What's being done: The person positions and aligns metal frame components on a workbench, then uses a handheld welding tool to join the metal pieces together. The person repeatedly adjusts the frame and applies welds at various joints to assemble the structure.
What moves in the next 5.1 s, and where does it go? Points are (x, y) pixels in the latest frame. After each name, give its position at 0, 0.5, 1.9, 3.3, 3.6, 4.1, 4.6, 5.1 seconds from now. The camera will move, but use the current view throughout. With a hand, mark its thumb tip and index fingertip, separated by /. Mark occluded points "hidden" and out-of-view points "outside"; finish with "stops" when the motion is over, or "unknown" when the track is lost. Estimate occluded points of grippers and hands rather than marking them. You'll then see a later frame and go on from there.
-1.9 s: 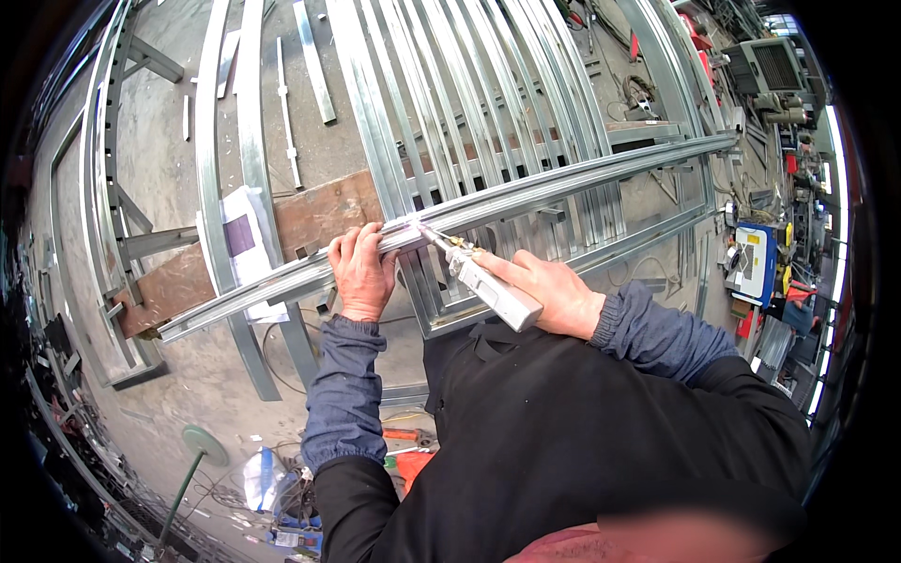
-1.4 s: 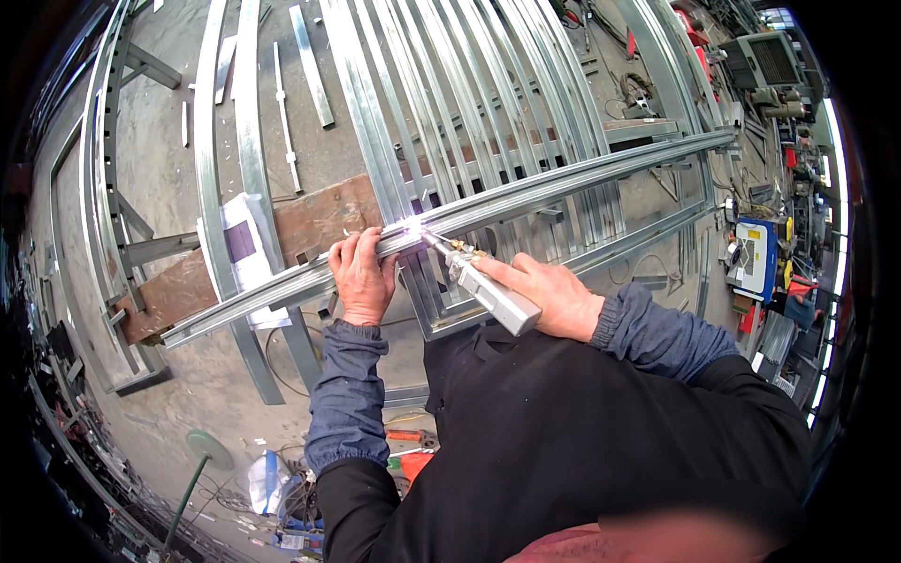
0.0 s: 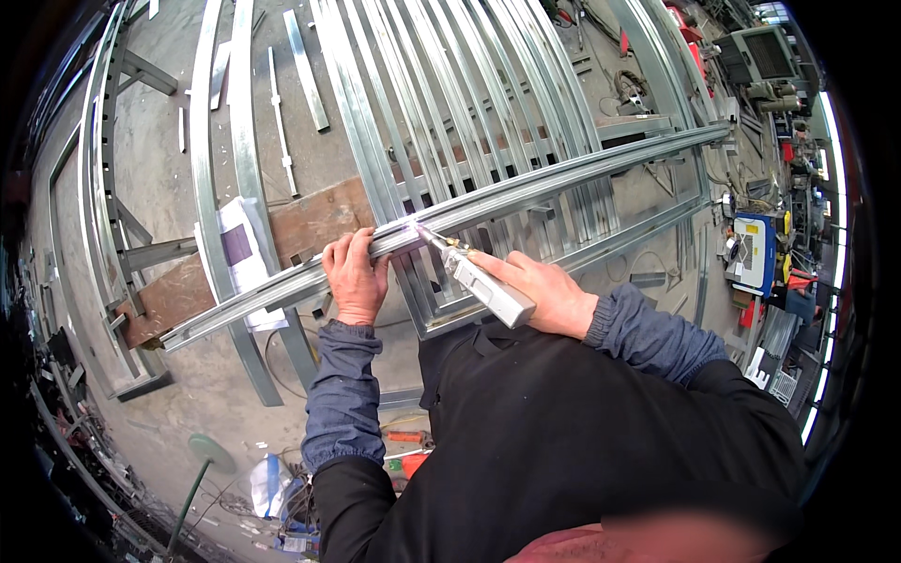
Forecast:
silver handheld welding gun: (486, 286) (496, 266) (481, 158) (469, 159) (465, 162) (466, 161) (536, 107) (483, 143)
left hand: (385, 257)/(371, 232) (387, 259)/(380, 248) (384, 261)/(382, 252) (376, 257)/(361, 243) (376, 258)/(362, 243) (371, 261)/(358, 244) (379, 270)/(383, 251) (381, 264)/(385, 250)
right hand: (501, 302)/(475, 255) (519, 283)/(479, 238) (517, 183)/(466, 165) (506, 181)/(487, 179) (502, 183)/(482, 181) (503, 181)/(484, 179) (565, 142)/(544, 137) (516, 168)/(504, 172)

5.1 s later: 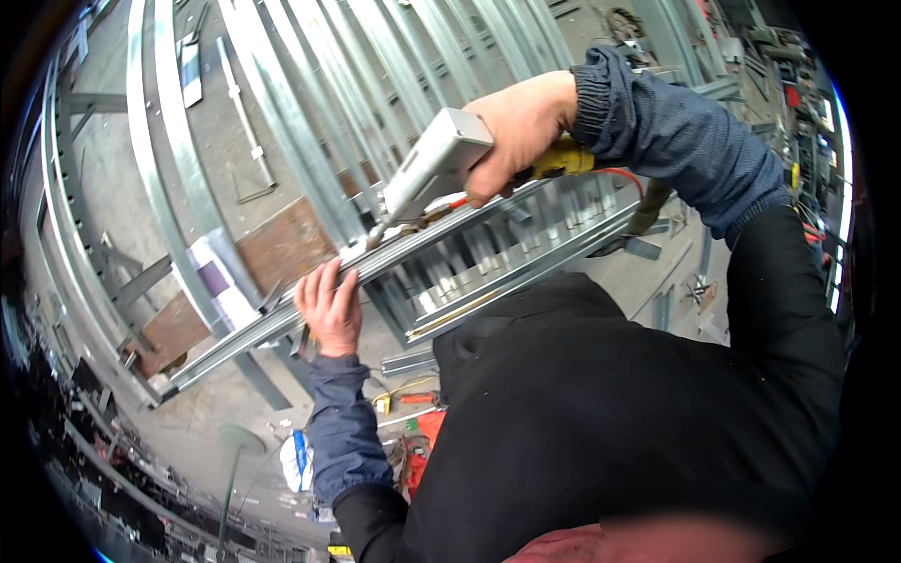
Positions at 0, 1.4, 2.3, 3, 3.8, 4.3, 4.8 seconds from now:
silver handheld welding gun: (432, 166) (423, 186) (430, 182) (526, 175) (411, 377) (368, 384) (336, 391)
left hand: (353, 283)/(353, 272) (359, 282)/(357, 274) (359, 284)/(335, 264) (356, 291)/(341, 263) (258, 333)/(254, 326) stops
right hand: (475, 200)/(464, 196) (465, 217)/(441, 203) (470, 210)/(456, 200) (562, 230)/(511, 172) (428, 406)/(394, 359) (395, 414)/(347, 365) (370, 415)/(304, 373)

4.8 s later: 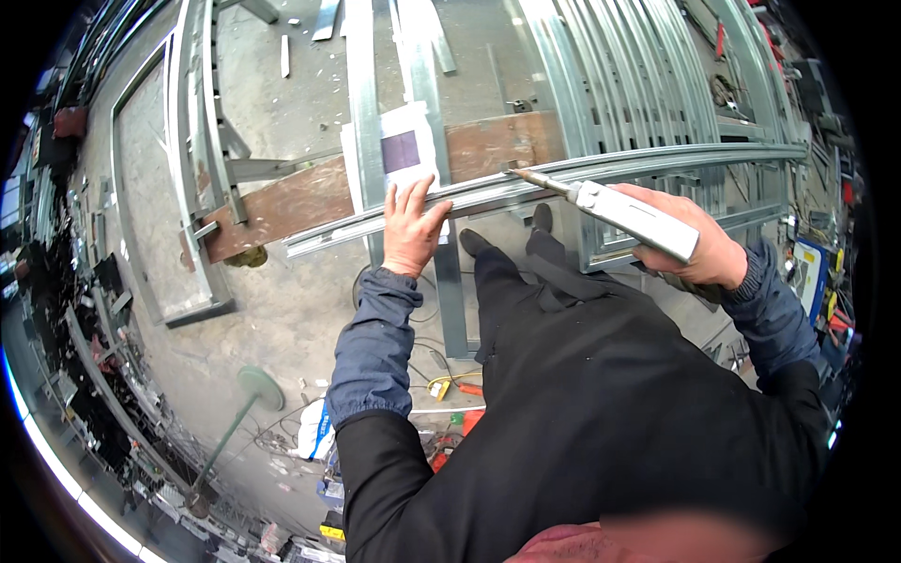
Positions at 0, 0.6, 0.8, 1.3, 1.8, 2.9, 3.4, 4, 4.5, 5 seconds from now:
silver handheld welding gun: (629, 218) (596, 224) (603, 225) (579, 233) (484, 272) (458, 274) (456, 275) (462, 273) (466, 274) (532, 250)
left hand: (443, 216)/(447, 203) (434, 223)/(435, 194) (375, 231)/(373, 192) (358, 229)/(358, 218) (363, 221)/(361, 215) (365, 217)/(365, 212) (364, 217)/(363, 213) (364, 215)/(363, 213) (362, 217)/(363, 213) (363, 245)/(361, 240)
right hand: (643, 255)/(611, 191) (617, 261)/(581, 197) (620, 263)/(587, 197) (597, 269)/(562, 204) (523, 282)/(467, 236) (504, 285)/(446, 244) (499, 284)/(444, 243) (503, 284)/(449, 241) (507, 284)/(453, 243) (545, 277)/(520, 210)

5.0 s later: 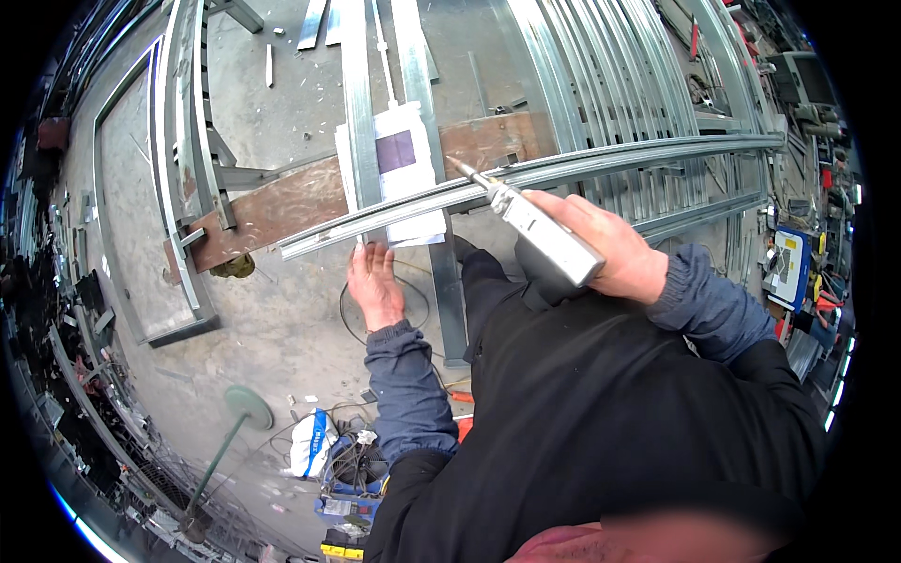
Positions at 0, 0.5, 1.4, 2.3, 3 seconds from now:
silver handheld welding gun: (542, 232) (627, 203) (461, 148) (455, 144) (454, 147)
left hand: (360, 244)/(356, 240) (370, 221)/(361, 208) (367, 230)/(353, 222) (345, 219)/(353, 226) (347, 220)/(358, 227)
right hand: (555, 259)/(530, 193) (646, 237)/(583, 157) (494, 163)/(473, 157) (484, 160)/(475, 161) (485, 160)/(470, 160)

